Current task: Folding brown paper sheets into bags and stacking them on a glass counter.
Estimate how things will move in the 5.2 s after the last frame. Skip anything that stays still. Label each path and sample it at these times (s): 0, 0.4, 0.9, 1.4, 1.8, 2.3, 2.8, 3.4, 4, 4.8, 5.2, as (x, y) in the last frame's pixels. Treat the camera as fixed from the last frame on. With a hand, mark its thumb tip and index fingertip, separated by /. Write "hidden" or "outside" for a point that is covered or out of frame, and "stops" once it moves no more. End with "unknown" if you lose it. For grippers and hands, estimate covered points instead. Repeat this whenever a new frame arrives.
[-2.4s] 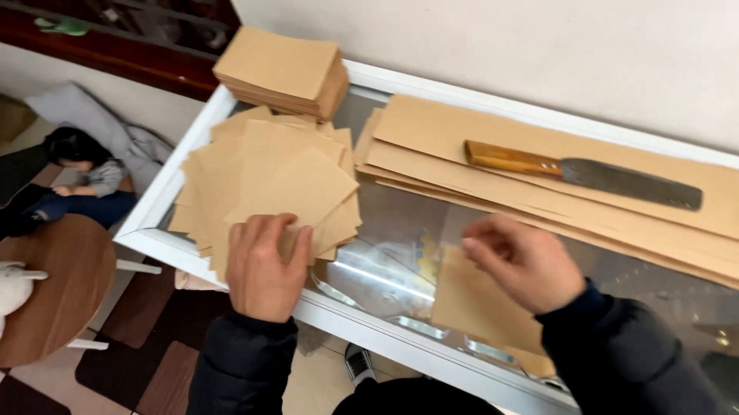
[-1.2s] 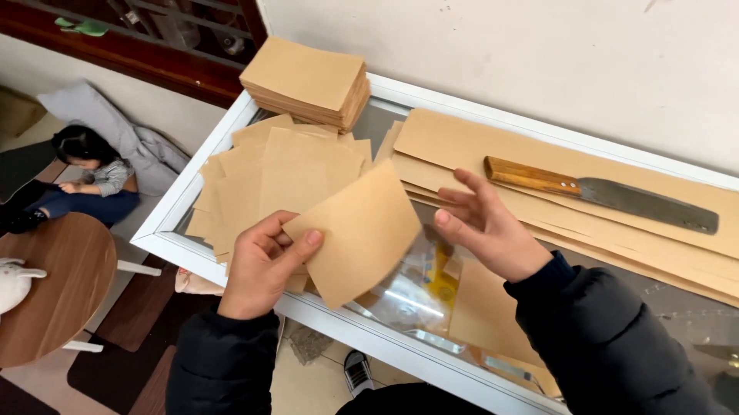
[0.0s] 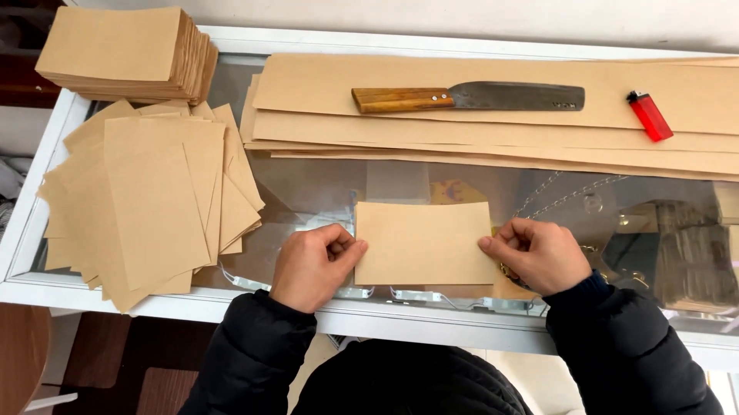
brown paper sheet: (424, 243) (422, 243) (418, 242) (323, 241) (323, 241) (323, 241) (323, 241) hidden hidden hidden hidden
brown paper sheet: (156, 217) (156, 217) (156, 217) (156, 217) (145, 211) (122, 223) (269, 184) (423, 236) (425, 238) (371, 238) (371, 238)
brown paper sheet: hidden hidden hidden hidden hidden hidden hidden (121, 232) (121, 232) (121, 232) (106, 224)
left hand: (359, 244)/(353, 253) (360, 245)/(353, 254) (364, 246)/(348, 258) (253, 233)/(246, 225) (208, 269)/(170, 226) (107, 249)/(113, 243) (220, 210)/(219, 227) (361, 231)/(350, 242) (366, 239)/(353, 250) (299, 241)/(292, 258) (182, 263)/(138, 231)
right hand: (484, 242)/(496, 253) (484, 243)/(498, 252) (482, 245)/(503, 255) (431, 208)/(439, 217) (227, 237)/(204, 198) (208, 209)/(225, 129) (368, 159)/(368, 174) (486, 240)/(496, 251) (483, 247)/(498, 259) (477, 203)/(485, 219) (242, 228)/(233, 208)

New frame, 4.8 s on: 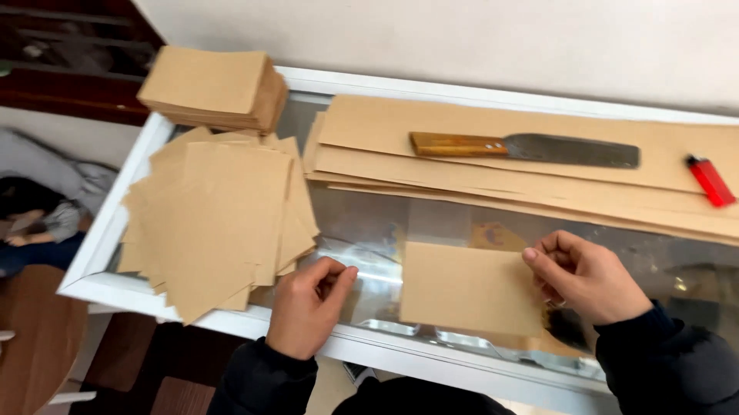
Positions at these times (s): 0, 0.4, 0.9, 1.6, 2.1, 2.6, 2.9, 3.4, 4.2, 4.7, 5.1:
brown paper sheet: (191, 244) (180, 238) (163, 237) (347, 232) (474, 280) (476, 285) (476, 285) (472, 285) (402, 281) stops
left hand: (352, 271)/(344, 287) (241, 281)/(207, 246) (208, 274)/(217, 260) (288, 246)/(286, 263) (408, 265)/(395, 277) (408, 273)/(397, 281) (409, 274)/(398, 283) (408, 273)/(389, 271) (232, 265)/(238, 221) (233, 259)/(234, 226) (222, 244)/(230, 234)
right hand: (527, 252)/(534, 269) (302, 254)/(293, 234) (267, 262)/(255, 236) (432, 210)/(424, 227) (537, 276)/(543, 292) (530, 283)/(543, 297) (528, 284)/(543, 296) (530, 280)/(550, 292) (259, 292)/(251, 270) (257, 320)/(235, 278) (259, 287)/(260, 265)

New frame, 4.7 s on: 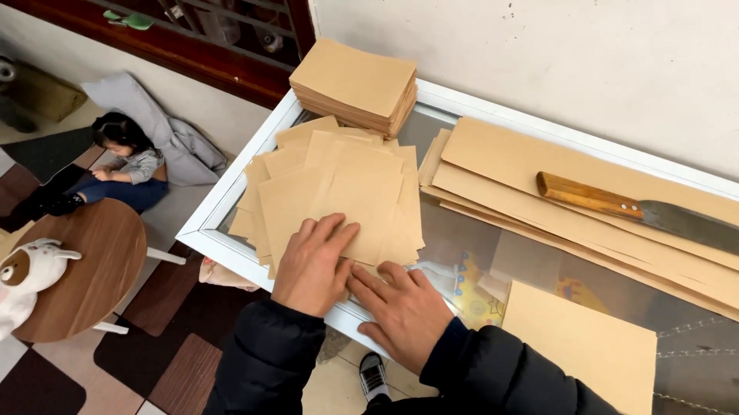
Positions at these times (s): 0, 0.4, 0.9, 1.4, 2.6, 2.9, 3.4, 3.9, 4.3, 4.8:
brown paper sheet: (360, 205) (375, 205) (446, 238) (566, 329) (575, 352) (576, 354) (597, 340) stops
brown paper sheet: hidden hidden hidden (358, 205) (358, 205) (358, 205) (358, 205) (348, 200) (390, 208) (483, 258)
left hand: (345, 258)/(355, 227) (354, 246)/(360, 237) (389, 246)/(390, 233) (504, 308)/(488, 313) (515, 329)/(499, 331) (510, 322)/(494, 329) (366, 262)/(368, 241) (351, 253)/(344, 225) (342, 228)/(346, 229) (412, 251)/(403, 268)
right hand: (360, 326)/(350, 279) (383, 298)/(382, 275) (529, 250)/(521, 223) (648, 349)/(645, 361) (643, 380)/(658, 400) (655, 370)/(676, 394) (492, 288)/(492, 278) (366, 320)/(358, 284) (417, 251)/(439, 217) (552, 256)/(545, 272)

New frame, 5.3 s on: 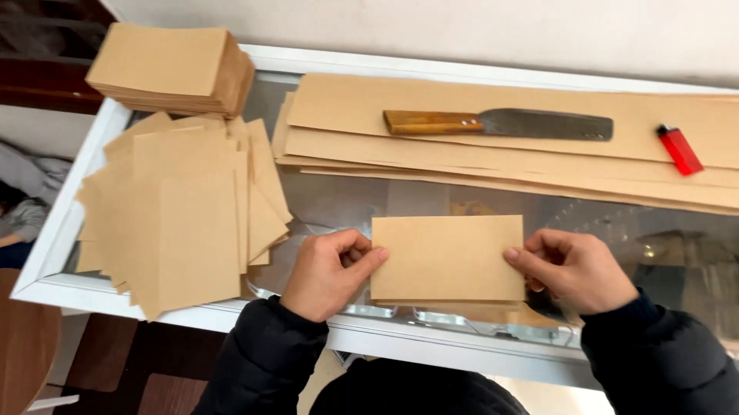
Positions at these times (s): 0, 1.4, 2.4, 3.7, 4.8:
brown paper sheet: (447, 258) (450, 269) (424, 274) (424, 274) hidden
brown paper sheet: (199, 240) (199, 240) (181, 236) (356, 227) (456, 268)
left hand: (386, 252)/(365, 266) (394, 264)/(376, 267) (241, 294)/(208, 237) (292, 234)/(292, 250) (391, 264)/(380, 272)
right hand: (507, 252)/(526, 272) (503, 270)/(529, 280) (255, 267)/(239, 237) (435, 217)/(442, 239) (507, 273)/(524, 286)

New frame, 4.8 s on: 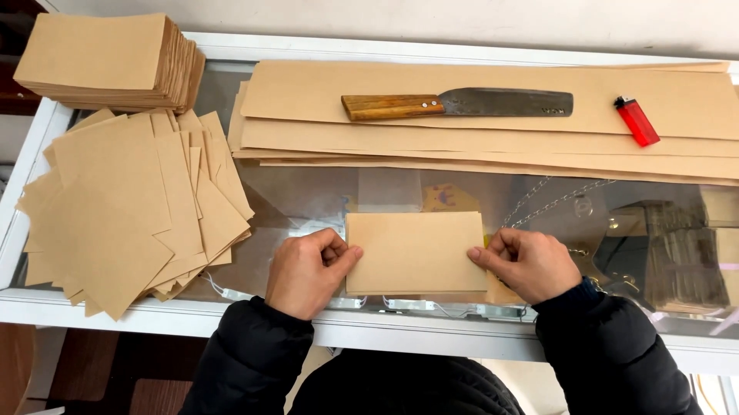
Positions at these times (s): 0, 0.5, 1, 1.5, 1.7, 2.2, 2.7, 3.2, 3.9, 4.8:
brown paper sheet: (416, 251) (413, 252) (373, 249) (373, 249) (373, 249) (373, 249) (373, 249) hidden hidden hidden
brown paper sheet: (98, 244) (98, 244) (98, 244) (88, 235) (77, 249) (101, 238) (305, 211) (415, 248) (416, 250) (360, 262)
left hand: (355, 252)/(344, 260) (358, 254)/(342, 263) (262, 252)/(255, 267) (163, 281)/(112, 240) (144, 285)/(115, 251) (33, 263)/(64, 235) (238, 223)/(238, 230) (351, 245)/(342, 254) (356, 250)/(343, 257) (212, 250)/(209, 246)
right hand: (472, 252)/(491, 264) (468, 256)/(495, 267) (433, 210)/(446, 226) (161, 241)/(143, 223) (157, 238)/(145, 224) (182, 202)/(184, 194) (390, 193)/(395, 203) (479, 246)/(489, 256) (471, 248)/(487, 260) (386, 205)/(394, 209)

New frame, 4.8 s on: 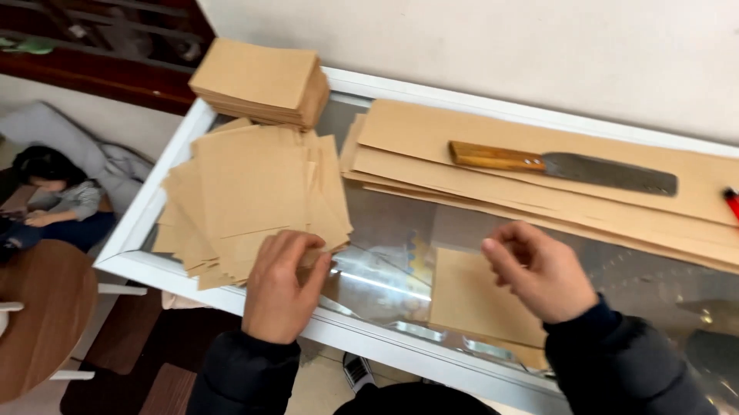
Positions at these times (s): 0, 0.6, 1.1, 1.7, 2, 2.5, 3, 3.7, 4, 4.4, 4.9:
brown paper sheet: (252, 181) (240, 188) (279, 223) (444, 254) (514, 287) (528, 298) (536, 292) (458, 289) stops
brown paper sheet: hidden hidden (247, 189) (247, 189) (247, 189) (247, 189) (247, 189) (247, 189) (247, 189) (252, 193) (301, 221)
left hand: (326, 256)/(322, 252) (265, 243)/(259, 204) (268, 242)/(268, 234) (367, 251)/(368, 259) (432, 275)/(419, 284) (438, 283)/(425, 290) (440, 285)/(427, 292) (400, 279)/(390, 289) (289, 243)/(288, 221) (272, 250)/(259, 216) (265, 237)/(273, 224)
right hand: (486, 249)/(490, 254) (295, 289)/(288, 251) (348, 249)/(367, 214) (513, 257)/(512, 278) (563, 293)/(567, 311) (561, 312)/(566, 321) (556, 310)/(569, 321) (564, 276)/(569, 287) (410, 244)/(405, 226) (308, 294)/(301, 260) (361, 229)/(383, 169)

